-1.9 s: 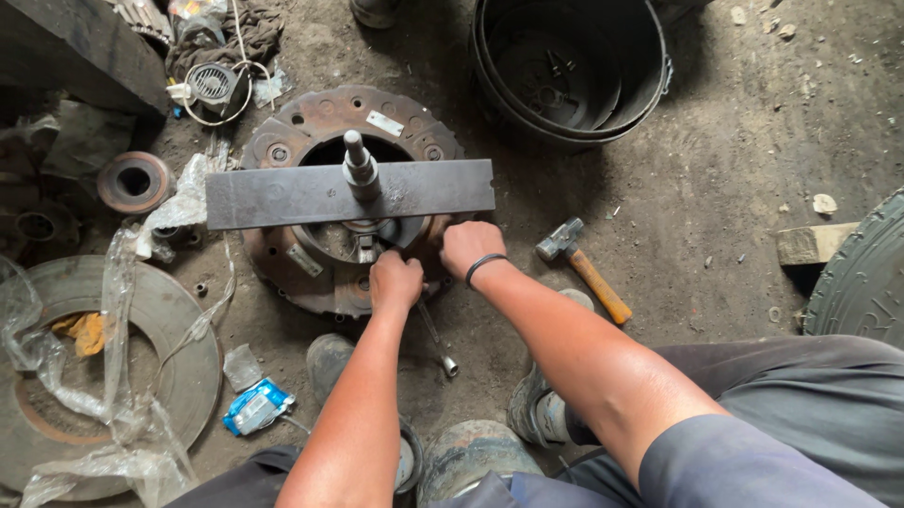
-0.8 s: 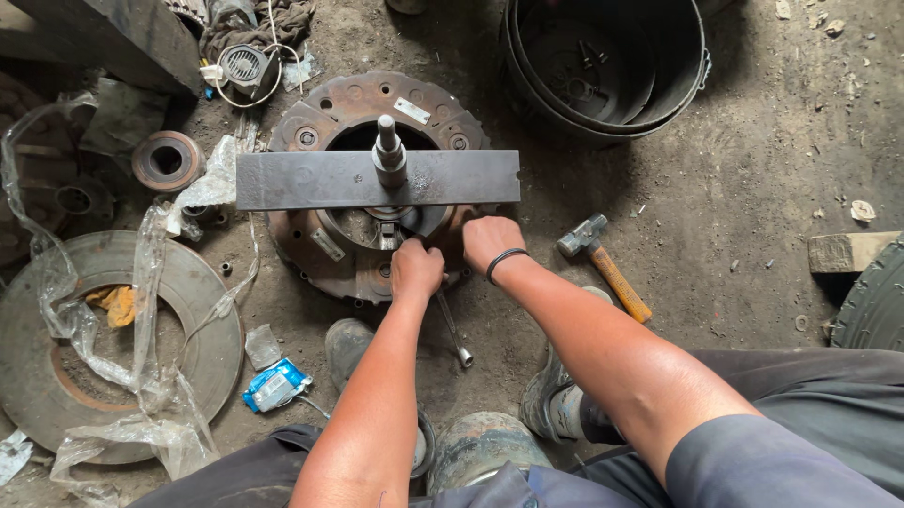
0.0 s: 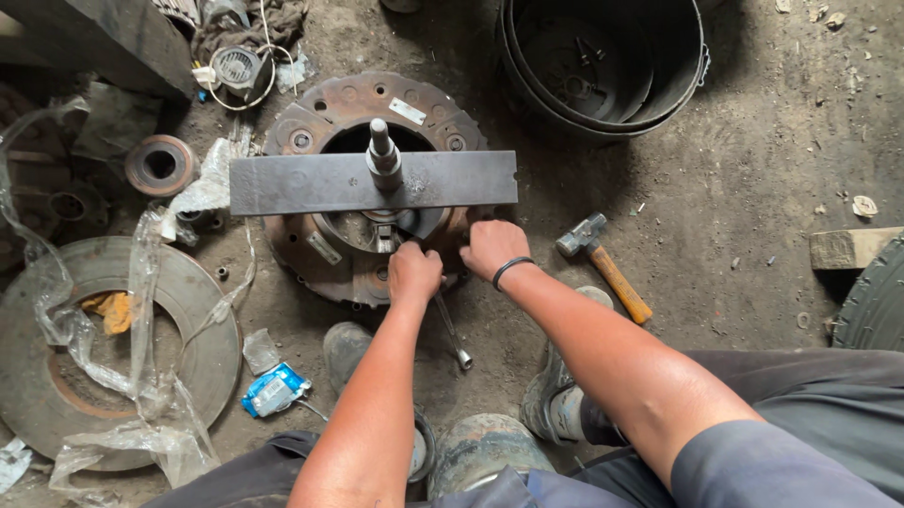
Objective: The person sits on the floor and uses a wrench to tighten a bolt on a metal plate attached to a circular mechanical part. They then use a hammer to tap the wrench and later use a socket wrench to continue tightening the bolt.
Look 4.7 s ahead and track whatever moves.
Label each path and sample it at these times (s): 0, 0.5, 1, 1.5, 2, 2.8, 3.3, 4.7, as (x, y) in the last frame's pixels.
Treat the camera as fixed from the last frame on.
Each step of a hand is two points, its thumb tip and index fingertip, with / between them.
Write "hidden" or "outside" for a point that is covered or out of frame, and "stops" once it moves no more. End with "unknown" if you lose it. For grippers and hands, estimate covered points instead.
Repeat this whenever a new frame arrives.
small double-ended ring wrench: (439, 303) (440, 302) (444, 303) (442, 307) (446, 317) (453, 336) (446, 346) (439, 356)
small metal bolt: hidden hidden (511, 232) (563, 201) (556, 197) (481, 276) (482, 277) (486, 289)
left hand: (430, 250)/(427, 260) (432, 249)/(431, 257) (434, 249)/(433, 255) (437, 256)/(436, 257) (443, 266)/(442, 266) (475, 291)/(474, 279) (477, 289)/(477, 276) (486, 297)/(485, 290)
right hand: (470, 247)/(480, 247) (468, 240)/(479, 240) (521, 223)/(521, 226) (576, 186)/(570, 195) (567, 184)/(559, 195) (487, 261)/(480, 272) (487, 270)/(485, 275) (486, 287)/(493, 288)

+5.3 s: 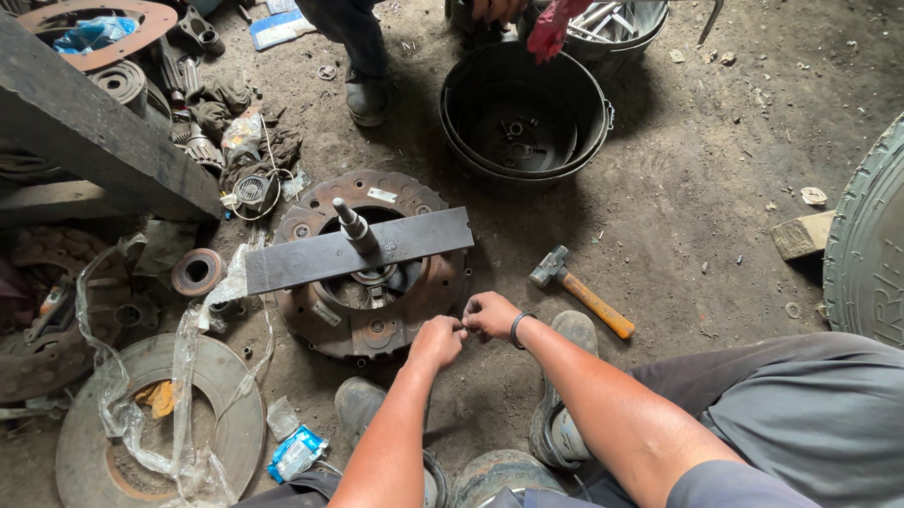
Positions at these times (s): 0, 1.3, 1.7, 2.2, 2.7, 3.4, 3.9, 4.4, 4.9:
small double-ended ring wrench: (428, 391) (424, 391) (423, 388) (426, 380) (427, 375) (429, 375) (431, 376) (433, 373) (434, 348)
small metal bolt: (465, 327) (458, 324) (460, 321) (462, 314) (461, 309) (461, 312) (458, 311) (459, 308) (445, 279)
left hand: (465, 333)/(462, 327) (457, 328)/(456, 322) (458, 326)/(456, 322) (460, 318)/(457, 313) (461, 317)/(457, 307) (462, 315)/(456, 315) (458, 313)/(459, 323) (456, 317)/(461, 319) (442, 285)/(450, 297)
right hand: (465, 322)/(469, 323) (458, 318)/(464, 320) (464, 316)/(463, 313) (465, 303)/(465, 310) (462, 302)/(466, 313) (461, 304)/(463, 306) (461, 308)/(460, 311) (467, 301)/(464, 300) (443, 354)/(438, 345)

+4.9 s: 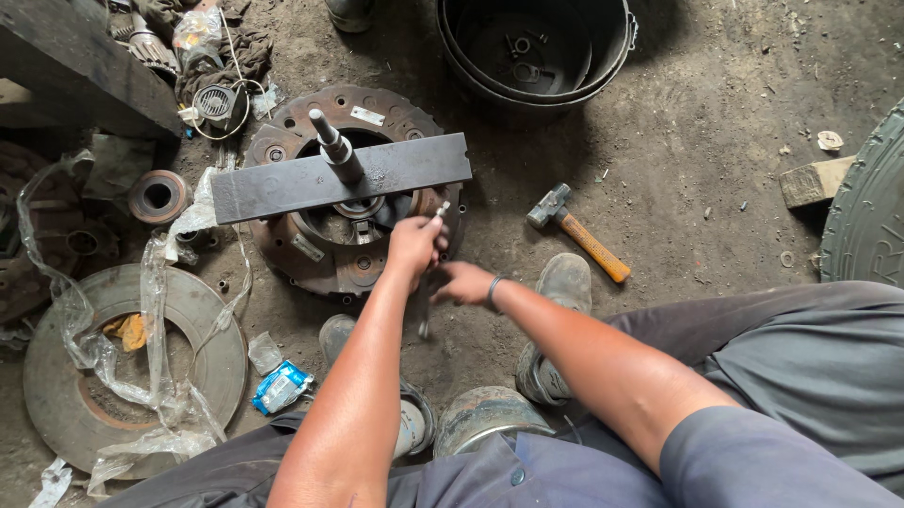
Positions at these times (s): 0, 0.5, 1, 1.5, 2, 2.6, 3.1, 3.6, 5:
small double-ended ring wrench: (427, 286) (449, 222) (433, 178) (437, 197) (441, 200) (455, 203) (507, 171) (550, 174) (480, 153)
small metal bolt: (441, 213) (403, 171) (404, 176) (403, 172) (401, 169) (398, 182) hidden hidden hidden
left hand: (438, 220)/(445, 233) (400, 173)/(393, 168) (403, 176)/(397, 176) (405, 173)/(398, 175) (401, 171)/(397, 163) (393, 175)/(392, 175) (425, 196)/(423, 197) (436, 230)/(430, 233) (483, 218)/(471, 216)
right hand: (435, 292)/(431, 283) (453, 235)/(459, 232) (442, 205)/(436, 175) (447, 215)/(438, 188) (453, 218)/(446, 195) (453, 212)/(456, 205) (490, 165)/(491, 173) (547, 168)/(543, 174) (471, 179)/(469, 183)

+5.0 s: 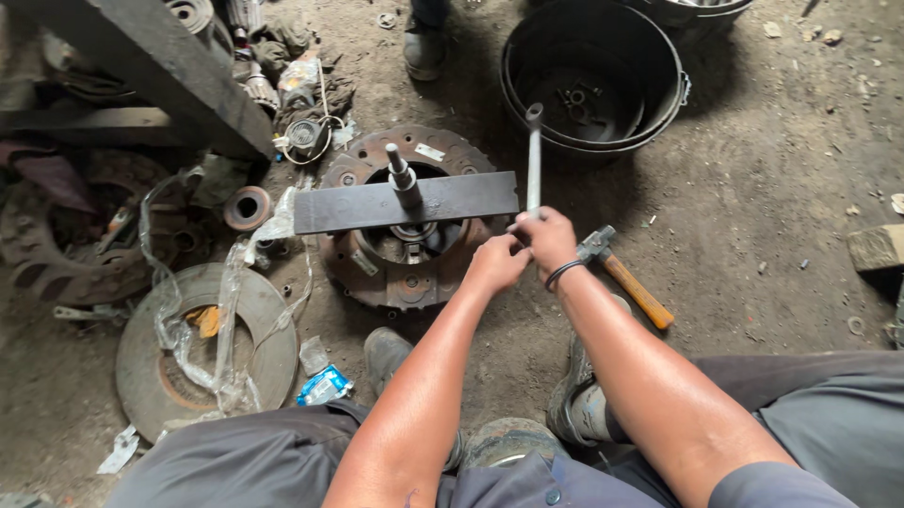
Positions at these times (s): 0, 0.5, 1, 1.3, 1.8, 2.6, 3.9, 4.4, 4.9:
small double-ended ring wrench: (534, 190) (597, 231) (562, 250) (556, 246) (511, 208) (446, 231) (492, 227) (544, 181) (584, 74)
large double-ended ring wrench: hidden hidden hidden hidden hidden hidden (577, 241) (566, 257) (567, 255)
left hand: (531, 251)/(519, 249) (495, 273)/(483, 270) (496, 277)/(484, 276) (507, 266)/(495, 264) (499, 214)/(496, 224) (448, 214)/(455, 230) (496, 228)/(501, 219) (546, 188)/(552, 176) (585, 78)/(600, 81)
right hand: (523, 214)/(521, 217) (582, 241)/(589, 249) (550, 254)/(550, 263) (545, 254)/(545, 264) (494, 257)/(509, 255) outside (577, 261)/(586, 265) (560, 274)/(577, 268) (563, 275)/(578, 268)

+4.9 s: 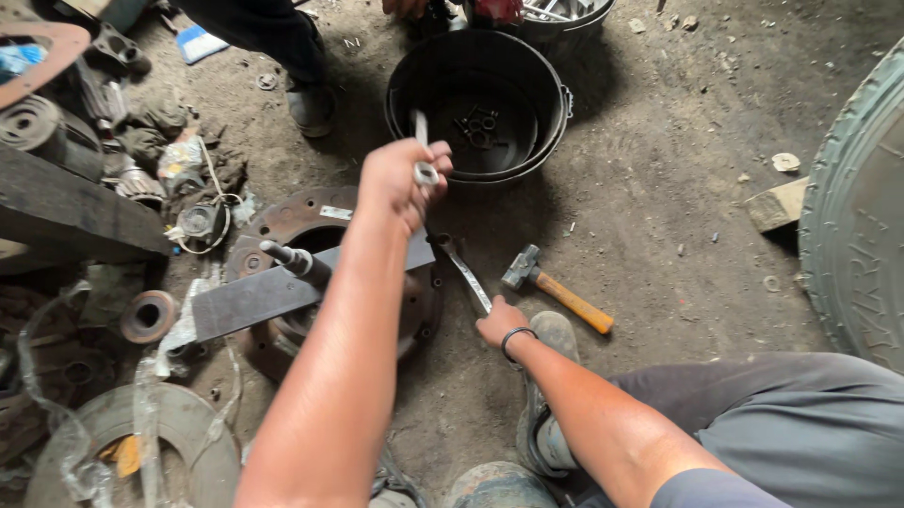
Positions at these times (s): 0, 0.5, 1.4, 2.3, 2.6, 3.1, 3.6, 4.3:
small double-ended ring wrench: (424, 148) (412, 68) hidden hidden hidden hidden hidden hidden
large double-ended ring wrench: (483, 299) (486, 302) (424, 263) (265, 383) (177, 358) (73, 357) (47, 334) (95, 289)
left hand: (424, 153)/(442, 150) (418, 83)/(411, 55) (187, 203)/(199, 202) (224, 282)/(242, 294) (88, 252)/(121, 263) outside outside (17, 284)/(46, 279)
right hand: (484, 321)/(499, 308) (486, 327)/(500, 312) (422, 289)/(437, 303) (265, 391)/(261, 444) (166, 203)/(192, 208) (257, 378)/(275, 375) (215, 303)/(215, 256) (221, 300)/(245, 265)

